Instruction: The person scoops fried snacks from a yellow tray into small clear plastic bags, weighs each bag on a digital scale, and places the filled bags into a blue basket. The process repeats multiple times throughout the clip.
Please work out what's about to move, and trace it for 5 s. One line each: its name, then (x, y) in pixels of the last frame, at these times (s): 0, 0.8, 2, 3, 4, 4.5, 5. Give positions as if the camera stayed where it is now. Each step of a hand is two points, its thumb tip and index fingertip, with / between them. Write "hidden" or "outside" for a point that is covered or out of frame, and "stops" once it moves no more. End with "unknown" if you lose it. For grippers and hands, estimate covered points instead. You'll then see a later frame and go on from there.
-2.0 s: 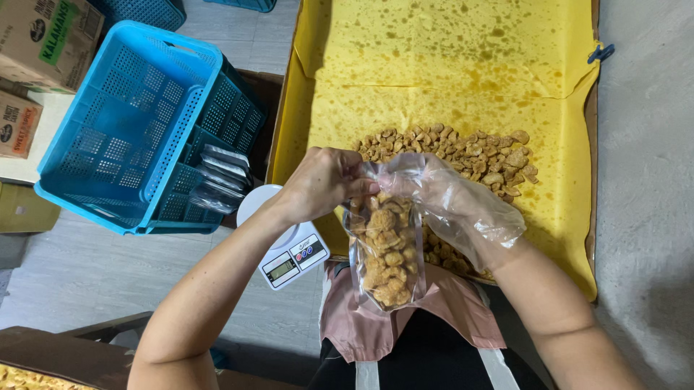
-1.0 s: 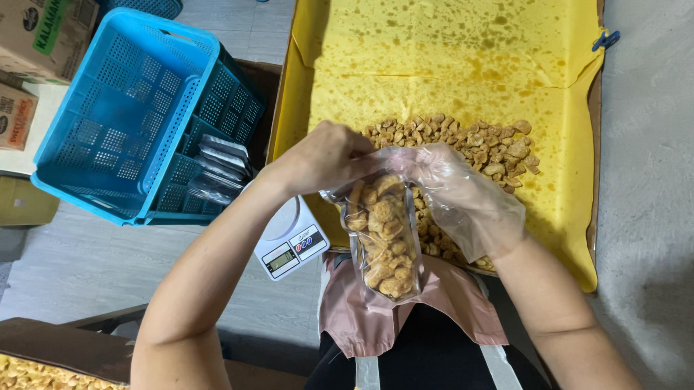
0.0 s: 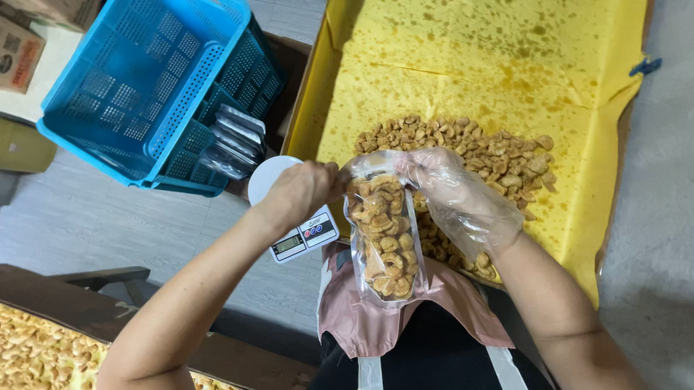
clear and silver snack pouch: (384, 230) (135, 88) (212, 130) hidden hidden hidden hidden
clear and silver snack pouch: hidden hidden hidden (221, 162) (464, 199) (432, 154) (440, 112)
left hand: (344, 180)/(326, 184) (107, 75)/(112, 55) (178, 116)/(200, 134) (220, 160)/(185, 151) (472, 202)/(471, 204) (428, 152)/(434, 156) (425, 157)/(431, 161)
right hand: (397, 164)/(385, 163) (200, 32)/(202, 36) (269, 98)/(271, 110) (294, 130)/(298, 128) (488, 170)/(482, 165) (483, 161)/(474, 146) (444, 161)/(436, 169)

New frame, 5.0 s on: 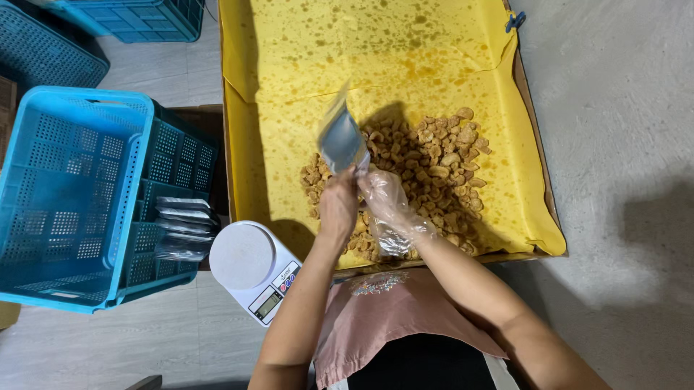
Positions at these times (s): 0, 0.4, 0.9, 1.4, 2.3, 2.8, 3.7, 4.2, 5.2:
clear and silver snack pouch: (342, 136) (324, 160) (332, 151) (337, 168) (345, 173) (364, 166) (259, 172) (254, 191) (325, 193)
left hand: (345, 180)/(353, 181) (356, 180)/(364, 173) (327, 195)/(313, 159) (281, 183)/(277, 167) (300, 168)/(298, 170) (299, 167)/(308, 177) (243, 197)/(239, 159) (244, 212)/(235, 181) (319, 212)/(312, 176)
right hand: (362, 176)/(361, 186) (368, 176)/(366, 175) (350, 161)/(352, 171) (399, 169)/(371, 155) (376, 185)/(387, 197) (457, 170)/(422, 163) (299, 202)/(290, 165) (358, 215)/(343, 192) (372, 181)/(366, 166)

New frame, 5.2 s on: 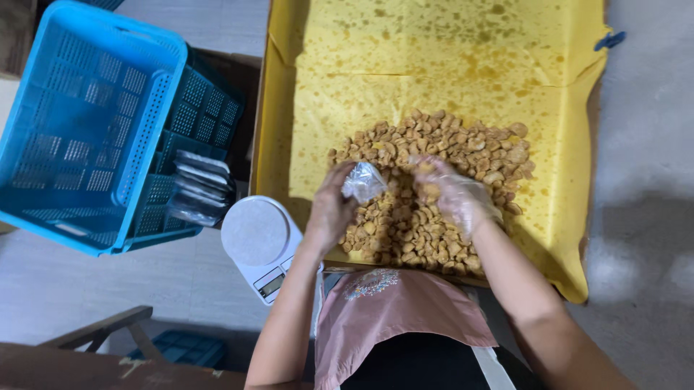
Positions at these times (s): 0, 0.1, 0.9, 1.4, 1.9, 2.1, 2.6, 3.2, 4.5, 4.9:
clear and silver snack pouch: (363, 182) (393, 185) (433, 171) (352, 187) (355, 182) (347, 188) (401, 173) (474, 173) (391, 179) (398, 184)
handful of fried snacks: (427, 179) (454, 165) (434, 171) hidden hidden hidden hidden hidden hidden hidden
handful of fried snacks: hidden hidden hidden hidden hidden hidden (463, 158) (517, 174) hidden hidden
left hand: (353, 200)/(354, 161) (384, 202)/(386, 164) (425, 196)/(425, 155) (336, 200)/(341, 174) (339, 198)/(342, 171) (330, 209)/(332, 174) (395, 197)/(395, 152) (466, 195)/(464, 151) (381, 196)/(382, 160) (383, 203)/(392, 162)
right hand: (414, 178)/(411, 159) (454, 156)/(449, 140) (531, 117)/(492, 99) (405, 143)/(421, 102) (424, 192)/(407, 159) (431, 193)/(408, 165) (465, 153)/(463, 134) (552, 160)/(528, 146) (462, 186)/(468, 148) (457, 196)/(459, 163)

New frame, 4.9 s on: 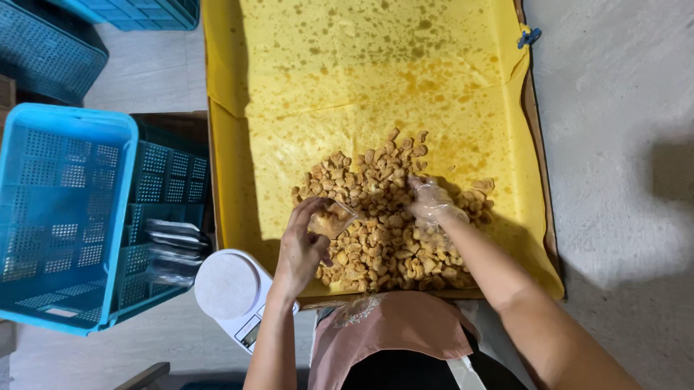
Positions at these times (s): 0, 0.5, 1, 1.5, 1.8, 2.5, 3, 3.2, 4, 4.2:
clear and silver snack pouch: (332, 220) (348, 209) (354, 209) (345, 207) (331, 216) (325, 225) (341, 217) (354, 223) (309, 252) (311, 249)
left hand: (320, 241)/(323, 200) (356, 230)/(338, 190) (349, 229)/(344, 192) (335, 222)/(329, 189) (319, 230)/(322, 195) (312, 253)/(312, 208) (336, 235)/(344, 195) (338, 245)/(347, 209) (300, 271)/(296, 236) (304, 269)/(303, 232)
right hand: (413, 209)/(409, 177) (379, 186)/(388, 149) (366, 204)/(358, 194) (471, 222)/(432, 175) (445, 142)/(448, 133) (379, 181)/(374, 170) (362, 223)/(343, 178) (404, 216)/(386, 179) (387, 193)/(369, 181) (388, 203)/(378, 197)

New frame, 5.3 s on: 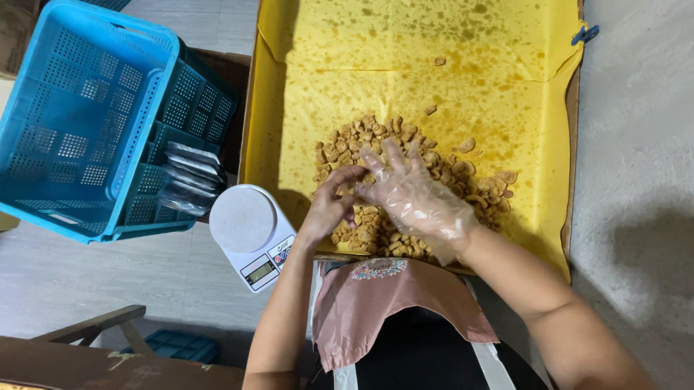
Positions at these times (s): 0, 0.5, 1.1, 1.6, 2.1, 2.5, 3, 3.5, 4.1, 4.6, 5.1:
clear and silver snack pouch: (356, 192) (238, 201) (191, 219) (187, 222) (223, 163) (291, 105) (326, 132) (363, 237) (361, 231) (355, 226) (351, 227)
left hand: (351, 195)/(362, 169) (210, 218)/(209, 184) (127, 231)/(143, 232) (185, 250)/(140, 207) (185, 147)/(178, 152) (243, 60)/(240, 73) (306, 96)/(300, 93) (349, 183)/(341, 183) (338, 168)/(334, 149) (362, 163)/(352, 162) (310, 198)/(301, 187)
right hand: (372, 202)/(345, 169) (390, 167)/(371, 142) (365, 174)/(352, 149) (377, 172)/(367, 149) (372, 175)/(351, 166) (350, 149)/(337, 149) (394, 175)/(380, 179) (415, 152)/(364, 163) (448, 209)/(354, 170) (379, 160)/(376, 162) (367, 165)/(363, 163)

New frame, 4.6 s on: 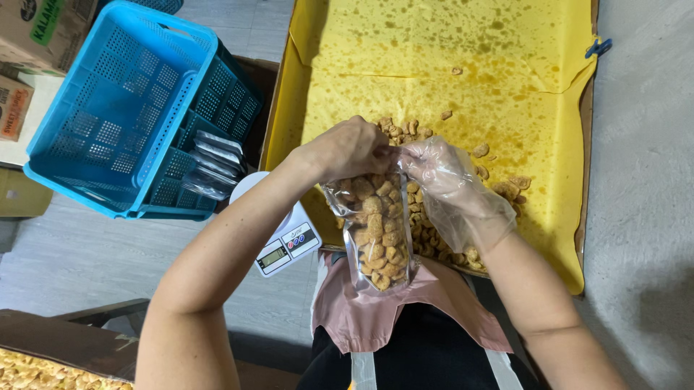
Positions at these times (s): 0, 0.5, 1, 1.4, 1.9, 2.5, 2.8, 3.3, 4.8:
clear and silver snack pouch: hidden hidden hidden hidden (159, 156) (201, 178) (216, 186) (193, 158) hidden
clear and silver snack pouch: (375, 222) (371, 223) (335, 232) (142, 147) (151, 106) (218, 122) (214, 133) (214, 133) hidden
left hand: (385, 163)/(375, 162) (333, 192)/(325, 182) (309, 191)/(320, 183) (121, 147)/(132, 116) (162, 117)/(147, 89) (235, 116)/(225, 105) (199, 152)/(223, 165) (178, 160)/(188, 165) (387, 173)/(381, 173)
right hand: (401, 162)/(398, 164) (389, 167)/(385, 165) (327, 170)/(331, 179) (239, 103)/(233, 103) (188, 91)/(195, 94) (225, 100)/(230, 105) (227, 102)/(230, 106) (234, 102)/(235, 104) (451, 178)/(432, 147)

